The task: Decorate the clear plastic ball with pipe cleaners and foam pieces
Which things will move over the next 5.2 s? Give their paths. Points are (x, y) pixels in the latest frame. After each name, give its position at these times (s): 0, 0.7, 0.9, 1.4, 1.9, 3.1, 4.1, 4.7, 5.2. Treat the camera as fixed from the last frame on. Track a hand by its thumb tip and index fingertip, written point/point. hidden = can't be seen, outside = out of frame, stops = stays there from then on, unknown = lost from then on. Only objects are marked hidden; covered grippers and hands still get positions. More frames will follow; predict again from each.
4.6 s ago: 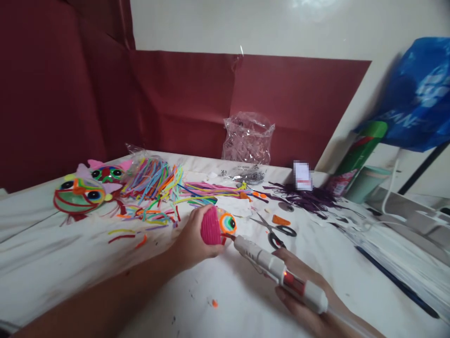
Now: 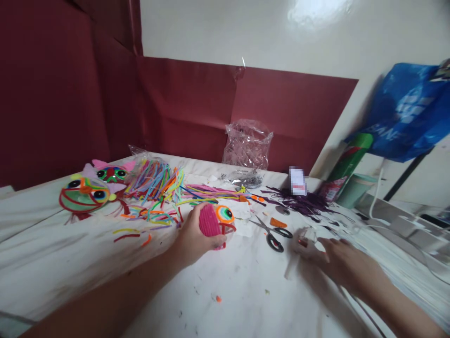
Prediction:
pink decorated plastic ball with eyes: (216, 222) (219, 226) (219, 226) (219, 226) (220, 229) (219, 225) (219, 225) (227, 230) (228, 230)
left hand: (224, 235)/(209, 205) (223, 243)/(212, 205) (222, 243)/(211, 205) (222, 241)/(212, 205) (220, 228)/(215, 207) (219, 236)/(212, 204) (210, 210)/(221, 209) (217, 218)/(220, 208) (213, 215)/(219, 210)
right hand: (305, 248)/(308, 245) (239, 258)/(224, 239) (238, 258)/(223, 238) (238, 255)/(221, 238) (249, 234)/(243, 228) (235, 261)/(228, 235) (229, 243)/(230, 219) (240, 245)/(231, 221) (239, 246)/(231, 223)

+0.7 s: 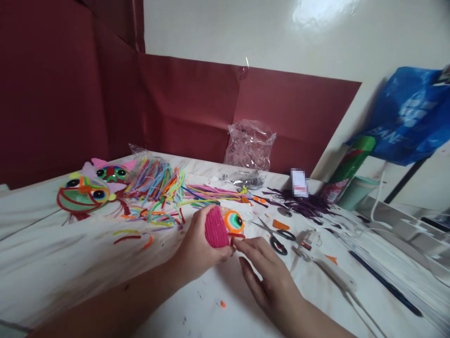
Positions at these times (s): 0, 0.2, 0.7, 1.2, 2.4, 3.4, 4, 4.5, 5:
pink decorated plastic ball with eyes: (224, 228) (224, 228) (224, 228) (225, 231) (223, 227) (223, 227) (233, 232) (233, 233) (230, 228)
left hand: (228, 247)/(216, 207) (227, 246)/(216, 206) (226, 244)/(217, 207) (226, 230)/(219, 208) (224, 239)/(216, 205) (214, 212)/(225, 211) (222, 220)/(224, 210) (218, 217)/(223, 211) unknown
right hand: (246, 262)/(231, 242) (245, 262)/(230, 242) (245, 259)/(228, 241) (256, 237)/(249, 231) (242, 265)/(235, 239) (234, 246)/(234, 221) (247, 249)/(236, 223) (246, 249)/(236, 225) (246, 251)/(237, 216)

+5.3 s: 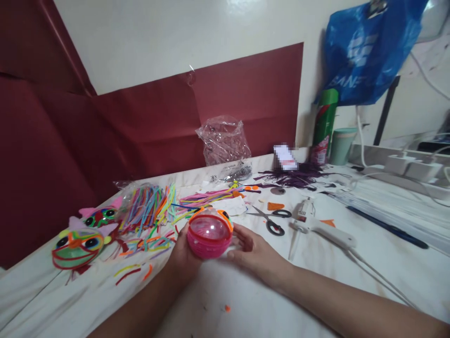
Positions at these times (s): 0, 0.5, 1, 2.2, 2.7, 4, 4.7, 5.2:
pink decorated plastic ball with eyes: (210, 234) (214, 234) (212, 235) (217, 237) (217, 237) (217, 237) (219, 239) (220, 240)
left hand: (191, 220)/(205, 213) (197, 222)/(210, 213) (195, 221)/(209, 212) (192, 226)/(206, 215) (191, 227)/(209, 220) (207, 229)/(213, 220) (199, 229)/(210, 222) (199, 230)/(209, 221)
right hand: (222, 256)/(218, 226) (229, 242)/(223, 231) (232, 233)/(222, 229) (229, 250)/(224, 226) stops

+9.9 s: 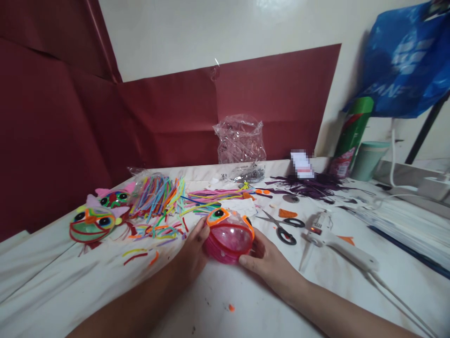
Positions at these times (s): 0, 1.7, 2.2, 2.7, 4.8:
pink decorated plastic ball with eyes: (229, 237) (225, 228) (230, 228) (227, 225) (229, 223)
left hand: (212, 223)/(218, 214) (214, 227)/(222, 214) (227, 244)/(219, 213) (227, 243)/(211, 208) unknown
right hand: (240, 256)/(233, 226) (239, 247)/(243, 218) (238, 244)/(241, 218) (236, 243)/(241, 213) (255, 188)/(255, 186)

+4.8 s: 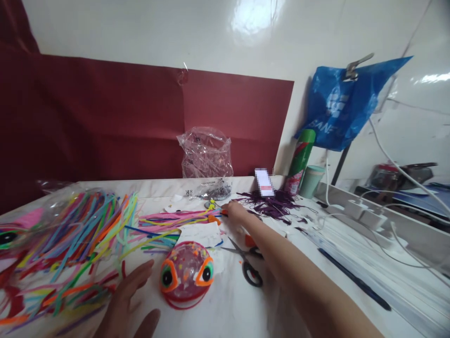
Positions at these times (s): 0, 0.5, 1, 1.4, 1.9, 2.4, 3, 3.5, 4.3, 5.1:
small orange foam piece: (225, 211) (231, 208) outside outside (189, 320) (195, 286) (189, 284) (189, 288) (196, 283) (193, 289)
right hand: (222, 211)/(222, 207) (225, 205)/(225, 207) outside outside (187, 320)/(199, 322) (192, 287)/(206, 292) (191, 284)/(201, 296) (189, 289)/(200, 301) (198, 293)/(206, 297) (204, 282)/(204, 267)

